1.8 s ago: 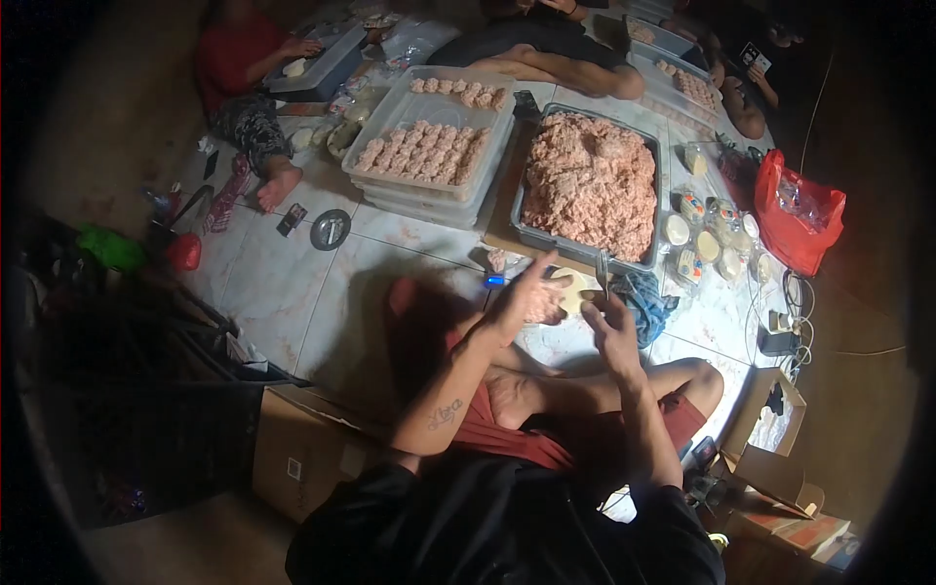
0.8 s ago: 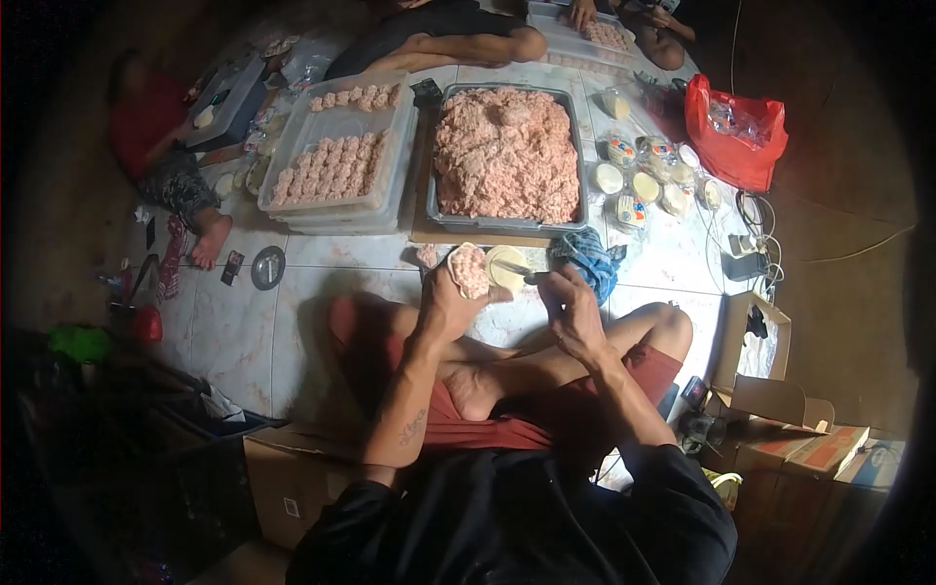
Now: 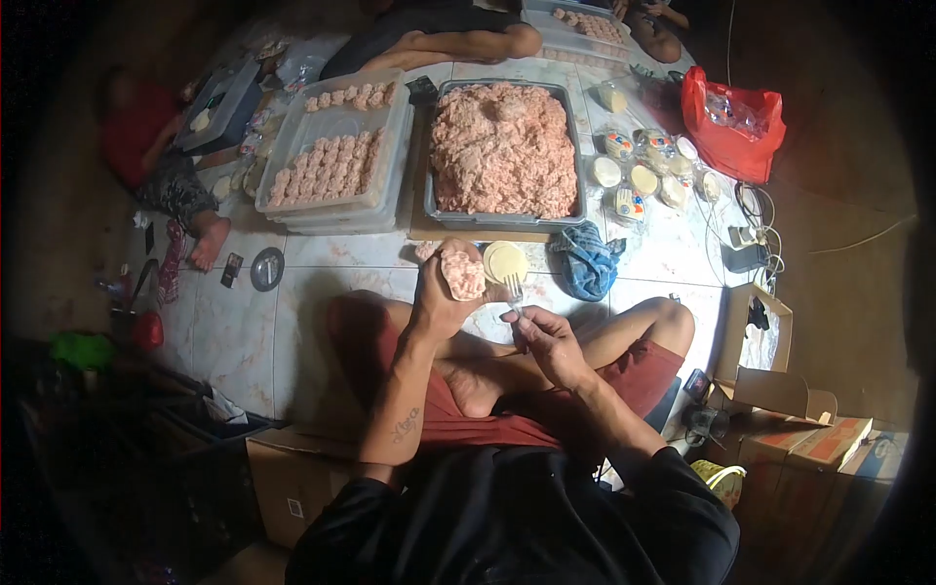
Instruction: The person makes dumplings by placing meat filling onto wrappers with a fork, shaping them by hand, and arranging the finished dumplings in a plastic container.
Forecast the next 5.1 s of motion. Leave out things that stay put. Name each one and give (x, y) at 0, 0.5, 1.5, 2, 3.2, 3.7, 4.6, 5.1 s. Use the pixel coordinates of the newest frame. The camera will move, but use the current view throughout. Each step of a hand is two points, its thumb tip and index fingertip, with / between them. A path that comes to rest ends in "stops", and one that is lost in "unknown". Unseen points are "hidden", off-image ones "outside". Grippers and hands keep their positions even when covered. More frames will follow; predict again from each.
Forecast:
metal fork: (515, 294) (527, 299) (521, 283) (505, 259) (485, 288) (492, 288) (499, 296) (538, 197)
meat dumpling: (462, 272) (461, 264) (456, 261) (464, 280) (464, 280) (464, 275) (457, 281) (476, 297)
left hand: (512, 296)/(483, 264) (504, 289)/(479, 260) (504, 282)/(475, 260) (497, 289)/(478, 267) (495, 291)/(473, 263) (495, 277)/(471, 266) (494, 284)/(471, 271) (506, 325)/(497, 294)
right hand: (520, 321)/(505, 322) (535, 322)/(521, 322) (540, 308)/(530, 295) (532, 282)/(531, 268) (532, 299)/(539, 305) (533, 305)/(533, 302) (538, 314)/(538, 312) (553, 207)/(548, 196)

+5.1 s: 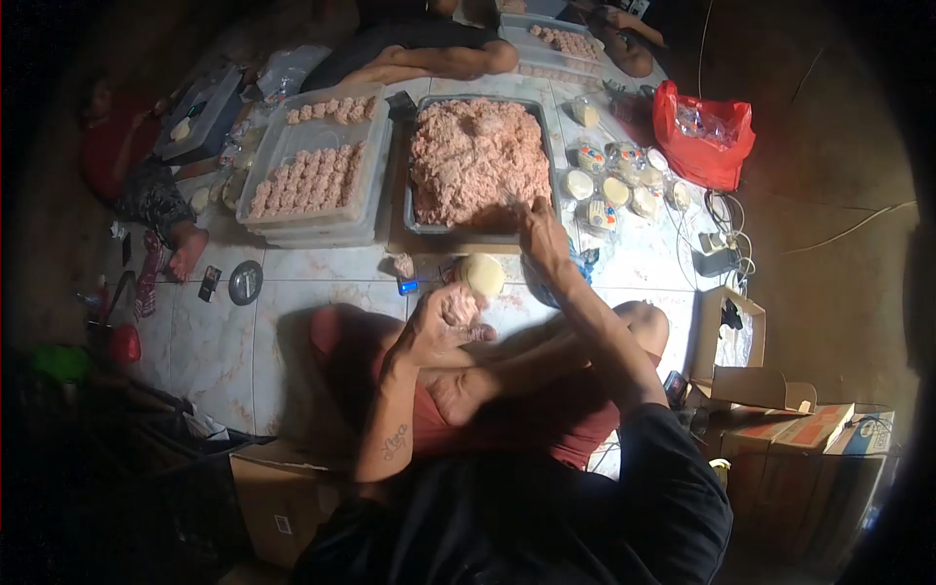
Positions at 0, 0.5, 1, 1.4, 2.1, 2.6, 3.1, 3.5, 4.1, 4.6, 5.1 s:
metal fork: (516, 209) (522, 278) (503, 287) (504, 195) (528, 208) stops
meat dumpling: (459, 306) (460, 290) (445, 293) (356, 250) (297, 264) (295, 264) (297, 259) (285, 259) (224, 188) (268, 164) (233, 174)
meat dumpling: (404, 265) (404, 265) (404, 265) (404, 265) (385, 270) (245, 159) (262, 178) (240, 181) stops
left hand: (489, 332)/(478, 303) (490, 297)/(476, 276) (484, 311)/(471, 279) (370, 237)/(381, 239) (282, 265)/(296, 254) (281, 264)/(296, 254) (281, 260)/(299, 250) (267, 287)/(283, 256) (262, 290)/(274, 267) (272, 273)/(286, 258) (268, 268)/(285, 255)
right hand: (530, 218)/(525, 208) (546, 298)/(537, 286) (526, 305)/(522, 298) (518, 195)/(519, 199) (382, 277)/(389, 270) (247, 161)/(247, 159) (268, 182)/(260, 178) (280, 213)/(278, 207) (241, 188)/(238, 184) (275, 157)/(280, 158) (313, 147)/(312, 148)

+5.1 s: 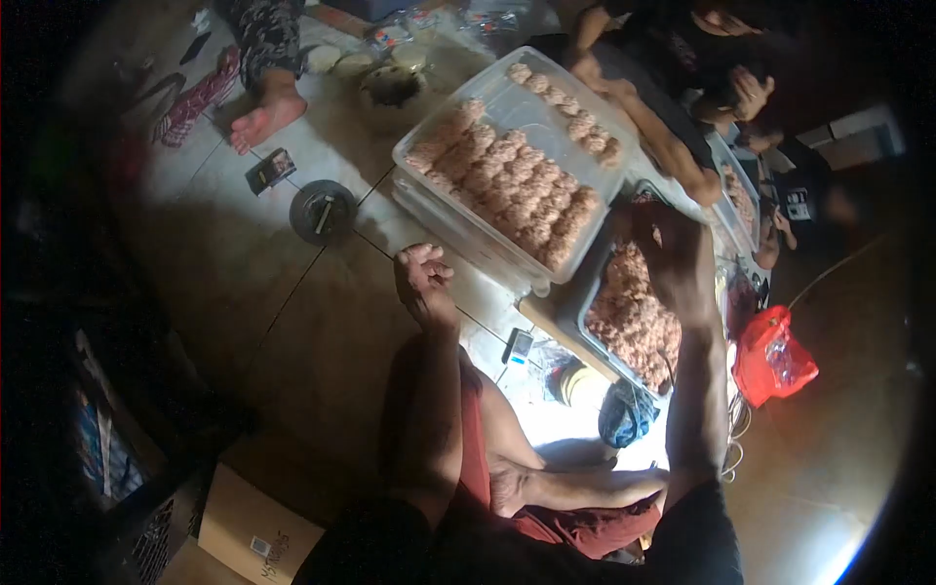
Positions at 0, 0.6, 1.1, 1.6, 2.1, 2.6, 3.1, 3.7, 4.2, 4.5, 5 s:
metal fork: (667, 366) (667, 366) (667, 366) (667, 366) (667, 366) (667, 366) (667, 366) (701, 368) (680, 363) (669, 362) (680, 378)
blue cloth: (626, 414) (631, 416) (672, 437) (707, 434) (693, 451) (680, 461) (677, 430) (720, 475) stops
left hand: (401, 257)/(426, 249) (603, 409)/(630, 407) (688, 429)/(683, 427) (689, 461)/(685, 436) (713, 404)/(736, 398) (705, 449)/(698, 423) (611, 438)/(601, 428) (587, 409)/(584, 403) (587, 402)/(578, 394) (583, 421)/(575, 412) (591, 396)/(590, 391)
right hand: (630, 224)/(619, 215) (652, 423)/(671, 406) (686, 441)/(684, 434) (708, 439)/(705, 424) (705, 437)/(694, 428) (682, 424)/(678, 413) (688, 407)/(710, 406) (712, 378)/(708, 375) (687, 376)/(683, 375) (689, 369)/(685, 367) (692, 385)/(686, 384)

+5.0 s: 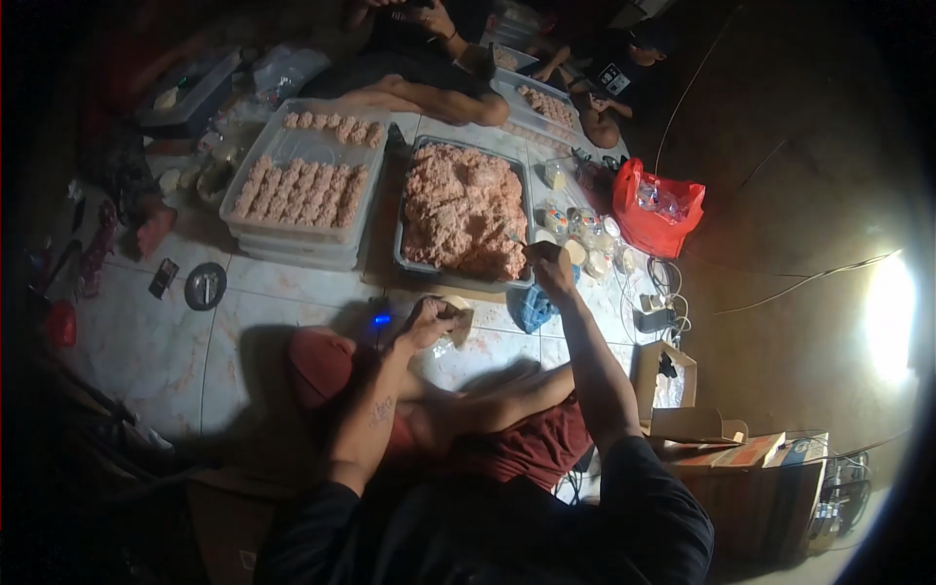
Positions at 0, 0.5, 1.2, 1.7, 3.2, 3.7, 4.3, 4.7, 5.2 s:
metal fork: (521, 253) (509, 259) (521, 261) (465, 341) (512, 262) (478, 320) (479, 335) (501, 298) (484, 326)
dumpling wrapper with meat filling: (458, 320) (457, 309) (458, 303) (422, 321) (448, 304) (438, 320) (444, 323) (474, 332) (452, 311)
left hand: (456, 314)/(455, 312) (447, 300)/(454, 305) (442, 279)/(464, 281) (376, 290)/(430, 282) (416, 276)/(460, 274) (411, 285)/(452, 284) (409, 287)/(456, 293) (466, 335)/(476, 312) (487, 326)/(472, 313)
right hand: (531, 250)/(530, 254) (520, 263)/(515, 262) (535, 283)/(532, 272) (498, 356)/(483, 343) (528, 285)/(526, 275) (504, 338)/(498, 325) (509, 346)/(504, 340) (494, 330)/(485, 334) (491, 347)/(480, 342)

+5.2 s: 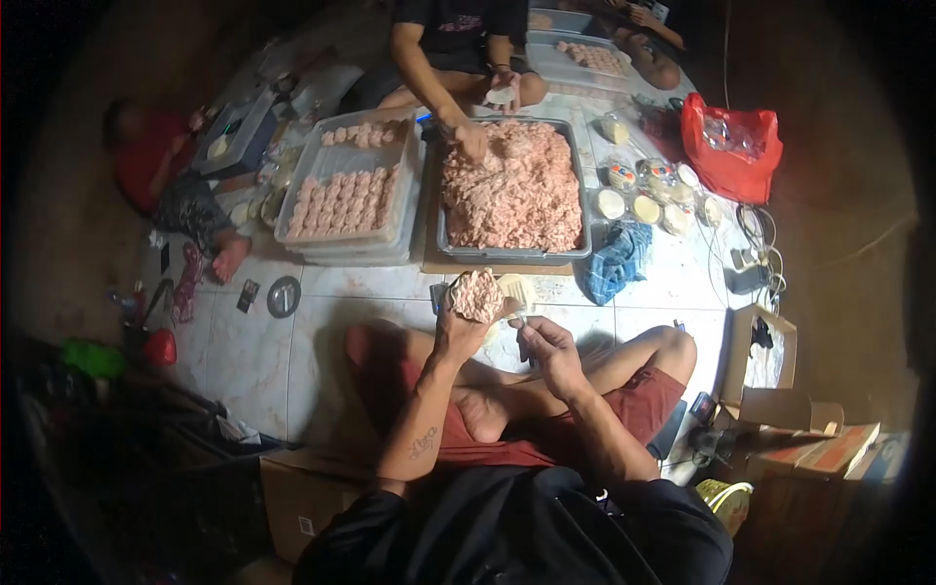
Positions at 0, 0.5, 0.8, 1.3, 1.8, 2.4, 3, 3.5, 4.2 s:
metal fork: (519, 307) (509, 318) (524, 307) (532, 310) (542, 314) (530, 305) (530, 204) (503, 301) (528, 278)
right hand: (524, 329)/(514, 325) (523, 333)/(512, 332) (535, 329)/(525, 328) (542, 335)/(533, 334) (549, 338)/(540, 330) (551, 331)/(547, 316) (549, 228)/(552, 216) (543, 310)/(537, 302) (538, 287)/(537, 284)

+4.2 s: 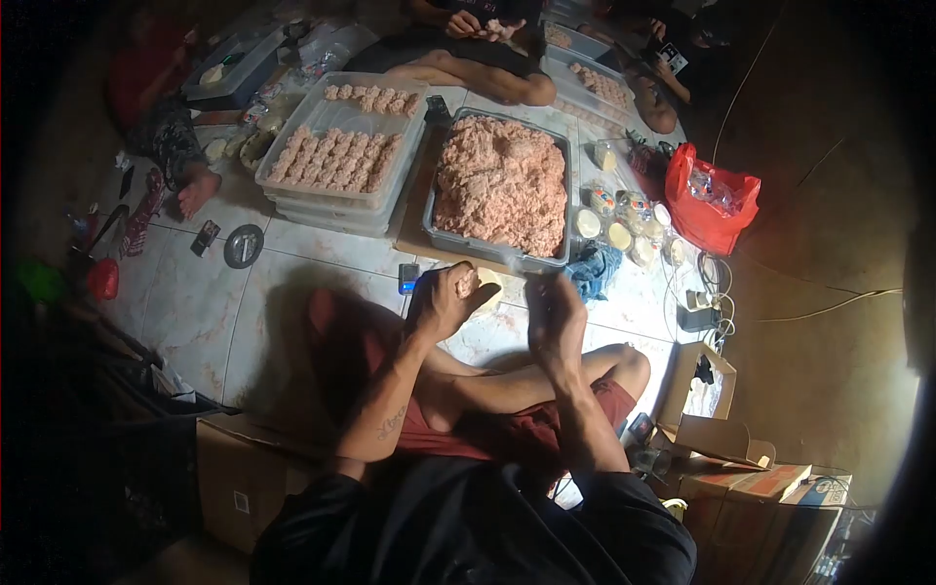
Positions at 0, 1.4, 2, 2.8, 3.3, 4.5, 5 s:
metal fork: (526, 272) (489, 303) (485, 308) (475, 298) (505, 294) (547, 275) (562, 272)
dumpling wrapper with meat filling: (465, 282) (469, 288) (463, 287) (464, 289) (451, 291) (412, 270) (411, 269)
left hand: (494, 298)/(476, 279) (486, 298)/(476, 280) (490, 296)/(468, 289) (487, 302)/(472, 284) (484, 307)/(470, 284) (426, 277)/(413, 250) (452, 315)/(445, 296)
right hand: (536, 283)/(534, 280) (524, 320)/(518, 314) (519, 329)/(508, 317) (519, 313)/(511, 305) (516, 311)/(515, 313) (556, 291)/(556, 287) (569, 288)/(566, 286)

